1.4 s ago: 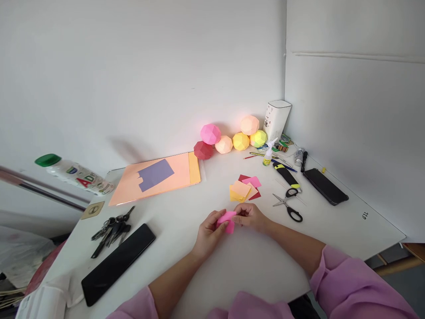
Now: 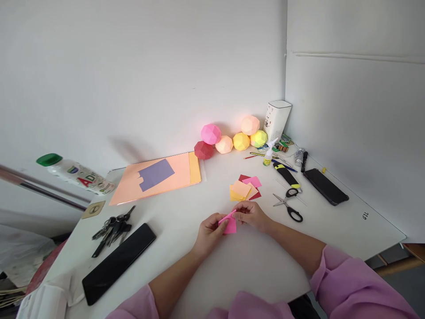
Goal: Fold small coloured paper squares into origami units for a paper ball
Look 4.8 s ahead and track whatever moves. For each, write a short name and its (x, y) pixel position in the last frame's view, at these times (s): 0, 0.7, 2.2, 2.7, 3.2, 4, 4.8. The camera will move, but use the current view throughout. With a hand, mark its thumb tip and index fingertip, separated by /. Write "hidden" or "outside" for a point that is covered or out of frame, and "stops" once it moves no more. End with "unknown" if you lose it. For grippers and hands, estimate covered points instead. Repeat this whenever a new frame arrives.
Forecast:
left hand: (228, 220)/(232, 221) (229, 220)/(231, 224) (228, 219)/(229, 221) (228, 218)/(228, 223) (223, 217)/(225, 225) (228, 222)/(228, 228) (230, 222)/(227, 228)
right hand: (233, 215)/(234, 214) (233, 216)/(236, 215) (232, 219)/(231, 219) (232, 218)/(231, 222) stops

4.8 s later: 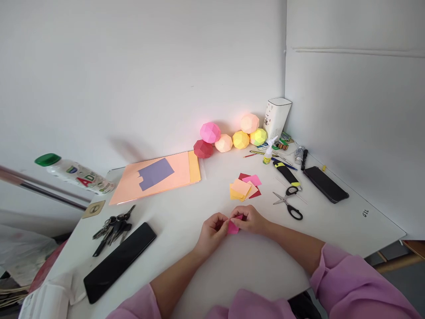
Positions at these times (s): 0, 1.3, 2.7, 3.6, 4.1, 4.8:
left hand: (230, 221)/(227, 227) (224, 215)/(223, 219) (228, 218)/(232, 218) (228, 223)/(234, 220) (228, 223)/(234, 220) (229, 218)/(230, 224)
right hand: (233, 221)/(233, 223) (236, 219)/(233, 216) (234, 212)/(231, 214) (233, 216)/(233, 216) stops

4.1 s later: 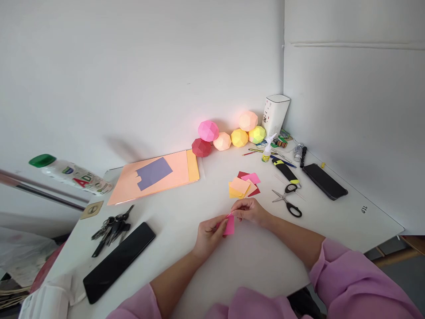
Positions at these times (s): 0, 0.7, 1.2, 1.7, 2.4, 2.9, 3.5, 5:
small pink paper square: (229, 225) (230, 225) (227, 223) (229, 224) (229, 213) (230, 218) (228, 219) (228, 215)
left hand: (227, 221)/(233, 218) (228, 216)/(229, 223) (225, 216)/(228, 223) (226, 217)/(228, 222) (217, 212)/(218, 215) (227, 215)/(227, 221) (223, 215)/(223, 223) (225, 218)/(224, 208)
right hand: (233, 214)/(233, 214) (230, 215)/(231, 216) (233, 207)/(235, 209) (229, 215)/(230, 217) (236, 202)/(239, 205) (230, 214)/(233, 215) (237, 203)/(240, 205) (232, 208)/(228, 207)

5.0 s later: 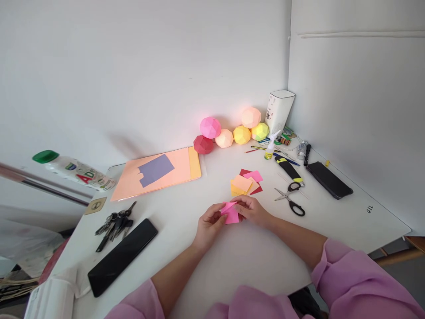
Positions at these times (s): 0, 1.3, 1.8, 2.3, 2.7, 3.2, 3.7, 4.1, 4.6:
small pink paper square: (230, 213) (231, 220) (230, 222) (230, 222) (228, 218) (230, 217) (231, 219) (231, 219) (233, 226)
left hand: (226, 216)/(226, 206) (228, 217)/(230, 209) (228, 217)/(229, 211) (228, 217)/(229, 211) (227, 215)/(227, 209) (229, 214)/(230, 217) (228, 215)/(230, 217) (228, 214)/(228, 219) (230, 217)/(227, 224)
right hand: (234, 206)/(230, 205) (232, 214)/(231, 212) (232, 215)/(230, 214) (232, 216)/(229, 215) (231, 220)/(227, 214) (232, 215)/(230, 217) (232, 214)/(232, 218) (232, 215)/(231, 219) (233, 219)/(237, 220)

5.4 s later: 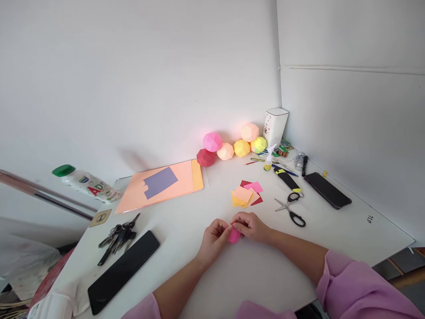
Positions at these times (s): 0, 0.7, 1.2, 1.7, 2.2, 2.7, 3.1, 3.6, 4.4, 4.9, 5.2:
small pink paper square: (234, 235) (234, 233) (233, 230) (231, 225) (230, 224) (229, 224) (229, 223) (230, 223) (229, 226) stops
left hand: (231, 226)/(227, 231) (231, 232)/(230, 217) (230, 229)/(230, 221) (232, 230)/(233, 227) (228, 228)/(231, 221) (229, 229)/(230, 214) (228, 227)/(230, 216) (230, 226)/(235, 224) (232, 228)/(236, 231) (232, 228)/(234, 234) (232, 229)/(234, 234)
right hand: (233, 226)/(233, 227) (234, 224)/(232, 219) (235, 221)/(233, 215) (234, 224)/(231, 221) (233, 222)/(238, 225) (233, 228)/(236, 228) (234, 223)/(238, 225) (235, 220)/(238, 220) stops

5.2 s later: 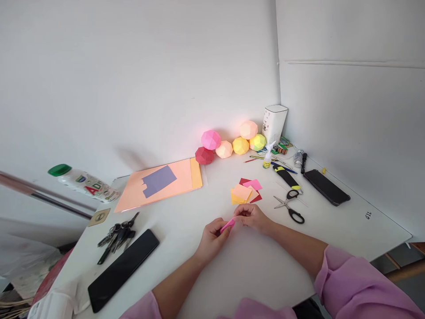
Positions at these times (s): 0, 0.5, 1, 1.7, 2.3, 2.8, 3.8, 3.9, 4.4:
left hand: (231, 226)/(233, 232) (230, 226)/(232, 231) (230, 223)/(231, 227) (229, 223)/(230, 227) (225, 221)/(227, 230) (230, 225)/(229, 230) (225, 222)/(223, 230) (224, 222)/(222, 229) (219, 217)/(219, 224)
right hand: (235, 219)/(236, 219) (237, 212)/(235, 218) (236, 216)/(236, 219) (233, 222)/(232, 225) (233, 221)/(233, 225) (232, 225)/(233, 229) (238, 216)/(240, 217) (238, 212)/(241, 214) (235, 214)/(239, 217)

